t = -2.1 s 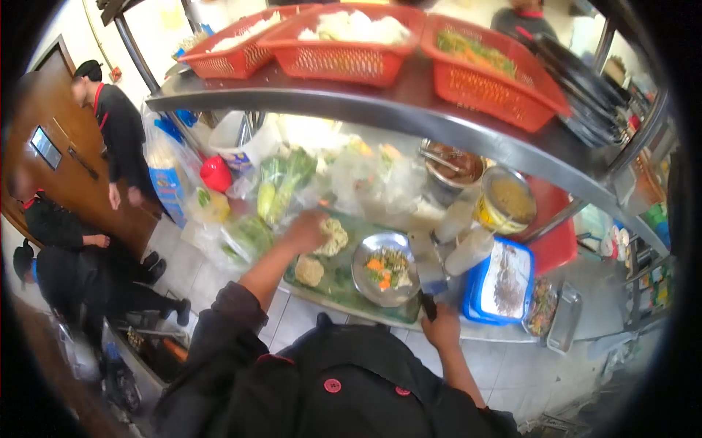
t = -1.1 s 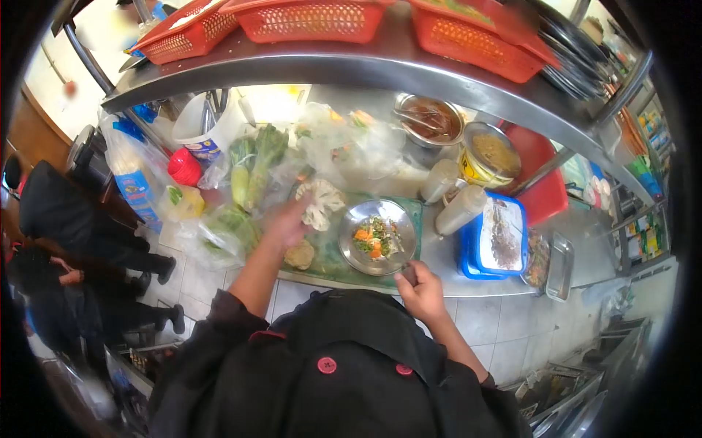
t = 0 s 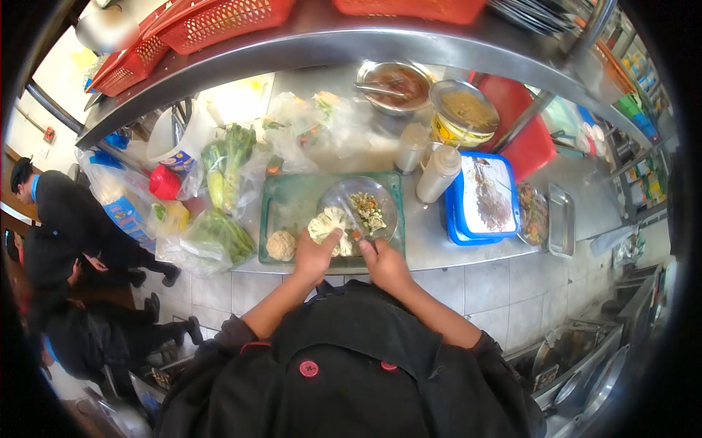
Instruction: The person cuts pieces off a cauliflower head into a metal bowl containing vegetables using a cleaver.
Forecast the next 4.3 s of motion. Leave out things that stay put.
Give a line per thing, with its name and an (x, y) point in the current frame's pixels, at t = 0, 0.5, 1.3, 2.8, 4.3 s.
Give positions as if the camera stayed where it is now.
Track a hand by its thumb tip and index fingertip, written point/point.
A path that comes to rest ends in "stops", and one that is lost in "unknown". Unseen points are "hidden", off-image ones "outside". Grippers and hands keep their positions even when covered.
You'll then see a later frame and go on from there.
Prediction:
steel cleaver: (355, 219) (350, 221) (363, 219) (386, 211) (386, 237)
large cauliflower head: (329, 227) (315, 222) (337, 228) (307, 209) (272, 195)
left hand: (335, 227)/(327, 218) (317, 229)/(314, 207) (339, 232)/(335, 219) (301, 211)/(293, 195) (395, 261)/(411, 208)
right hand: (362, 244)/(373, 252) (381, 260)/(385, 257) (369, 243)/(382, 252) (406, 241)/(404, 259) (416, 256)/(421, 250)

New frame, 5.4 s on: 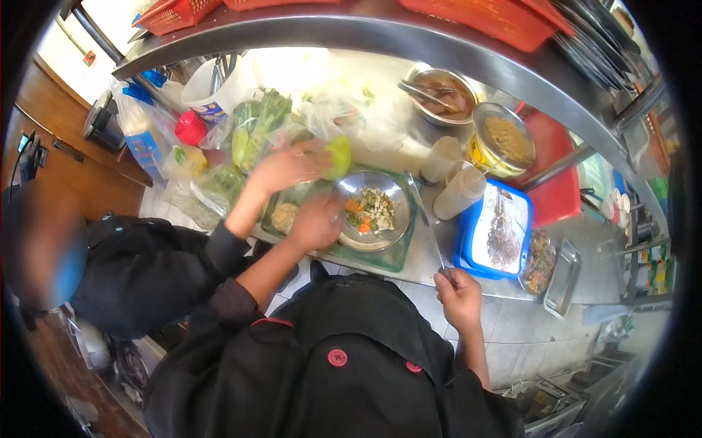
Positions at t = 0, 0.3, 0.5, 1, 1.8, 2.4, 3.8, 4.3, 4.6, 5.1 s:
steel cleaver: (427, 222) (422, 221) (416, 229) (356, 250) (369, 218) (358, 229) (358, 239) (359, 239) (363, 238) (393, 241)
small cauliflower chunk: (285, 217) (285, 217) (285, 217) (285, 217) (290, 210) (323, 206) (331, 213) stops
green chayote: (337, 157) (342, 150) (343, 149) (305, 149) (294, 156) stops
left hand: (340, 217)/(342, 196) (348, 157)/(342, 141) (346, 158)/(338, 141) (309, 156)/(300, 134) (292, 219)/(288, 197) (319, 204)/(315, 194) (323, 204)/(329, 199) (319, 205)/(320, 200) (329, 183)/(329, 179) (329, 199)/(331, 195)
right hand: (436, 276)/(440, 280) (431, 280)/(434, 283) (425, 285)/(428, 288) (385, 290)/(393, 291) (384, 270)/(383, 266) (373, 262)/(379, 263) (376, 272)/(385, 277) (375, 271)/(384, 276) (379, 271)/(386, 276) (405, 276)/(407, 281)

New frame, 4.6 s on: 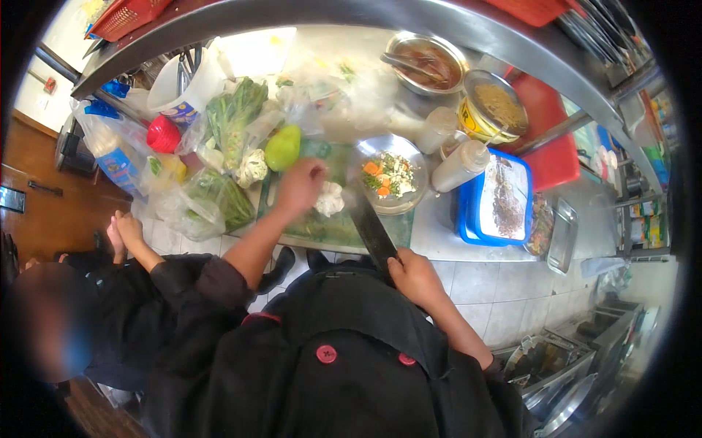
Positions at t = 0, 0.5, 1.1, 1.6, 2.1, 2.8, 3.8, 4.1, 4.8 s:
steel cleaver: (370, 224) (401, 224) (352, 223) (342, 217) (341, 219) (356, 213) (397, 222) (361, 218) (357, 222)
small cauliflower chunk: (329, 198) (329, 198) (322, 195) (323, 193) (332, 192) (322, 183) (325, 188) (323, 187) (327, 194)
left hand: (323, 170)/(323, 167) (325, 188)/(327, 183) (315, 202)/(314, 202) (312, 204)/(311, 202) (317, 205)/(317, 202) (312, 188)/(310, 185) (313, 181)/(309, 180) (310, 190)/(300, 177) (323, 202)/(314, 187)
right hand: (392, 257)/(399, 260) (420, 258)/(421, 262) (378, 254)/(388, 255) (367, 249)/(375, 250) (371, 251)/(376, 249) (377, 237)/(381, 241) (417, 256)/(421, 258) (382, 252)/(391, 253) (380, 257)/(389, 257)

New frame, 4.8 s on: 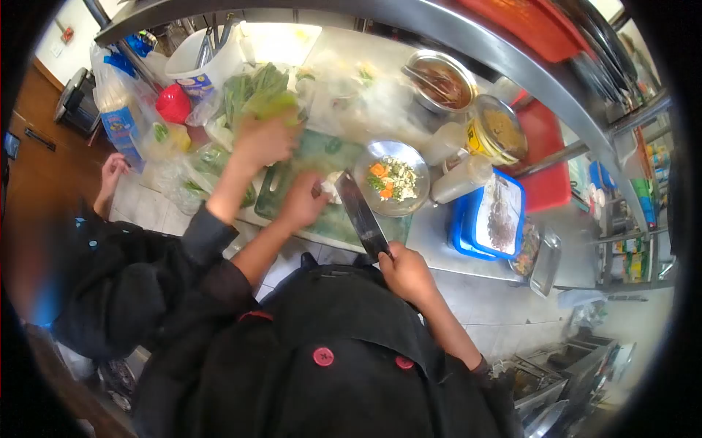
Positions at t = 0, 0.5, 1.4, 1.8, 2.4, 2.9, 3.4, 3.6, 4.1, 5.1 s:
steel cleaver: (363, 216) (373, 215) (354, 199) (370, 213) (365, 205) (371, 200) (376, 205) (376, 204) (362, 204) (401, 224)
left hand: (328, 195)/(322, 178) (330, 191)/(318, 179) (330, 190)/(317, 178) (325, 198)/(316, 184) (330, 190)/(323, 169) (330, 188)/(326, 170) (330, 186)/(327, 168) (329, 186)/(326, 167) (326, 184)/(325, 165) (362, 166)/(370, 155)
right hand: (382, 252)/(389, 254) (394, 245)/(402, 245) (381, 234)/(388, 232) (390, 242)/(399, 243) (396, 233)/(398, 233) (398, 227)/(401, 226) (397, 226)/(397, 226) (398, 229)/(396, 232) (383, 241)/(384, 237) (421, 269)/(426, 270)

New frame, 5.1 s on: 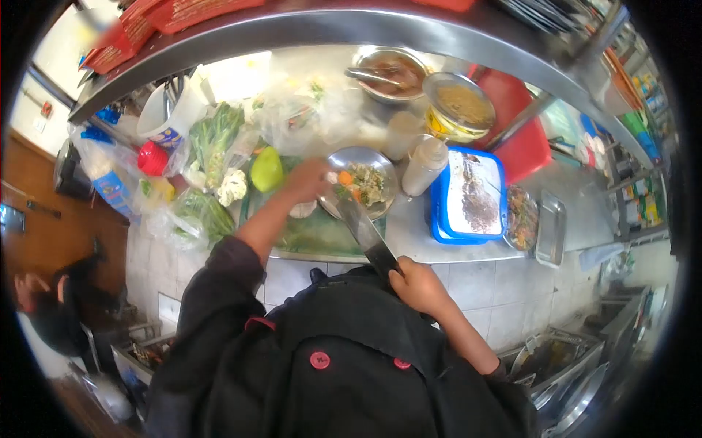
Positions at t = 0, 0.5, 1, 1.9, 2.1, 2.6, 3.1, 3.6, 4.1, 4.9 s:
steel cleaver: (363, 229) (377, 212) (375, 211) (369, 211) (367, 211) (364, 213) (374, 204) (371, 172) (359, 173) (333, 221)
small cauliflower floret with stem: (331, 177) (343, 181) (344, 185) (341, 197) (338, 193) (338, 198) (347, 203) (362, 218) (271, 214) (256, 217)
left hand: (324, 179)/(330, 166) (333, 182)/(341, 177) (346, 190)/(349, 184) (343, 207)/(340, 191) (342, 203)/(338, 187) (342, 201)/(334, 193) (351, 209)/(349, 193) (368, 223)/(367, 211) (272, 217)/(269, 207) (297, 216)/(284, 196)
right hand: (391, 270)/(400, 270) (399, 258)/(405, 255) (396, 256)/(403, 254) (391, 254)/(398, 253) (389, 252)/(396, 251) (391, 254)/(397, 252) (388, 240)/(393, 241) (369, 207)/(369, 204) (371, 210)/(375, 205) (357, 248)/(367, 243)

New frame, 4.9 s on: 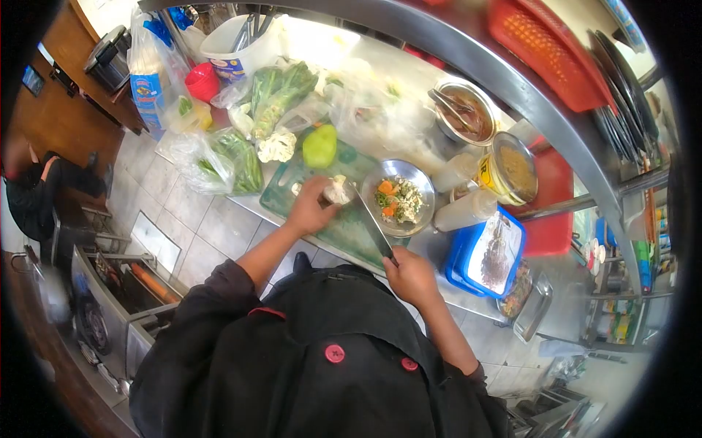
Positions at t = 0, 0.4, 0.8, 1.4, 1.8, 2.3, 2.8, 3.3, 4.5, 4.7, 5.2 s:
steel cleaver: (373, 224) (358, 214) (353, 207) (358, 216) (353, 218) (341, 208) (370, 230) (358, 225) (391, 224) (398, 226) (408, 212)
small cauliflower chunk: (339, 191) (337, 191) (337, 191) (321, 195) (325, 200) (324, 200) (332, 193) (330, 186) (326, 192) stops
small cauliflower floret: hidden hidden hidden hidden hidden (336, 193) hidden hidden (357, 181) (378, 188) (391, 187)
left hand: (333, 203)/(330, 179) (331, 203)/(327, 183) (331, 202)/(325, 180) (315, 203)/(315, 183) (323, 210)/(321, 195) (321, 208)/(320, 194) (330, 196)/(330, 183) (335, 192)/(332, 182) (351, 163)/(355, 170) (372, 174)/(375, 179) (394, 187)/(394, 194)
right hand: (385, 259)/(395, 258) (376, 251)/(385, 250) (373, 243)/(377, 243) (375, 252)/(383, 250) (375, 255)/(383, 255) (366, 249)/(369, 247) (383, 264)/(390, 264) (372, 258)/(379, 258) (397, 268)/(404, 269) (402, 265)/(408, 266) (412, 263)/(413, 262)

